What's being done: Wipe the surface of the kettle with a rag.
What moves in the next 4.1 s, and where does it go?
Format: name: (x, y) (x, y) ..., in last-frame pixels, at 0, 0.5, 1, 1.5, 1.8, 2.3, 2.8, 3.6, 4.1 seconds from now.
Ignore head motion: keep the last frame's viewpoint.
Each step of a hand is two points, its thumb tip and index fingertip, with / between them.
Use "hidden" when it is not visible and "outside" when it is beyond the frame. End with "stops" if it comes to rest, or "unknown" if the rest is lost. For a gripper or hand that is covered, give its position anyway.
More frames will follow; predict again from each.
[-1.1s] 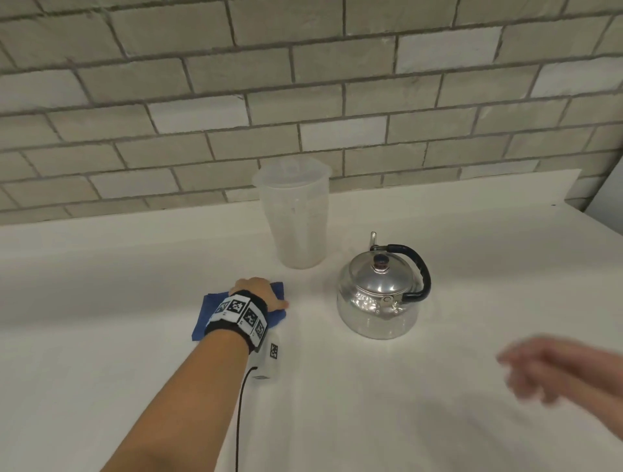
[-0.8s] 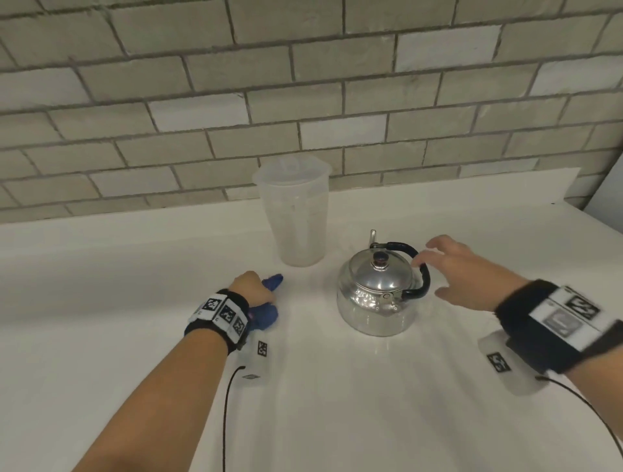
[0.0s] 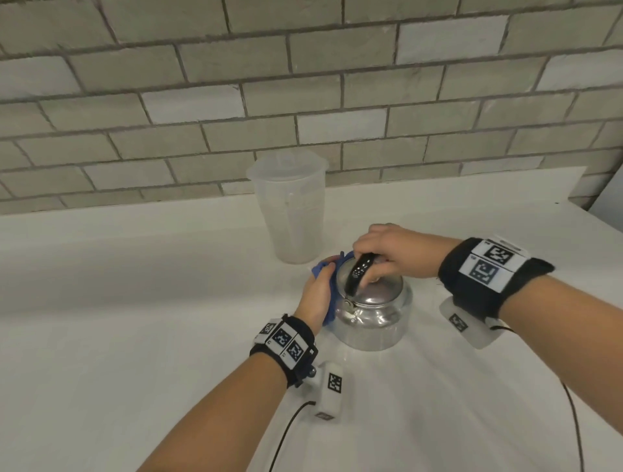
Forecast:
blue rag: (330, 282) (317, 296) (309, 289) (308, 311) (307, 309) (311, 322) (285, 333) (276, 305) (273, 350)
metal kettle with black handle: (372, 307) (350, 301) (353, 304) (354, 315) (353, 316) (350, 307) (346, 317) (330, 324) (336, 322)
left hand: (335, 264)/(341, 262) (316, 279)/(323, 271) (314, 274)/(322, 269) (317, 296)/(311, 292) (314, 297)/(312, 285) (311, 316)/(311, 302) (269, 323)/(274, 312) (286, 308)/(288, 291) (244, 328)/(271, 324)
right hand: (356, 283)/(364, 269) (320, 239)/(341, 238) (345, 240)/(330, 228) (357, 255)/(329, 266) (359, 267)/(347, 277) (329, 263)/(326, 263) (314, 256)/(339, 245) (322, 252)/(335, 273) (322, 250)/(337, 261)

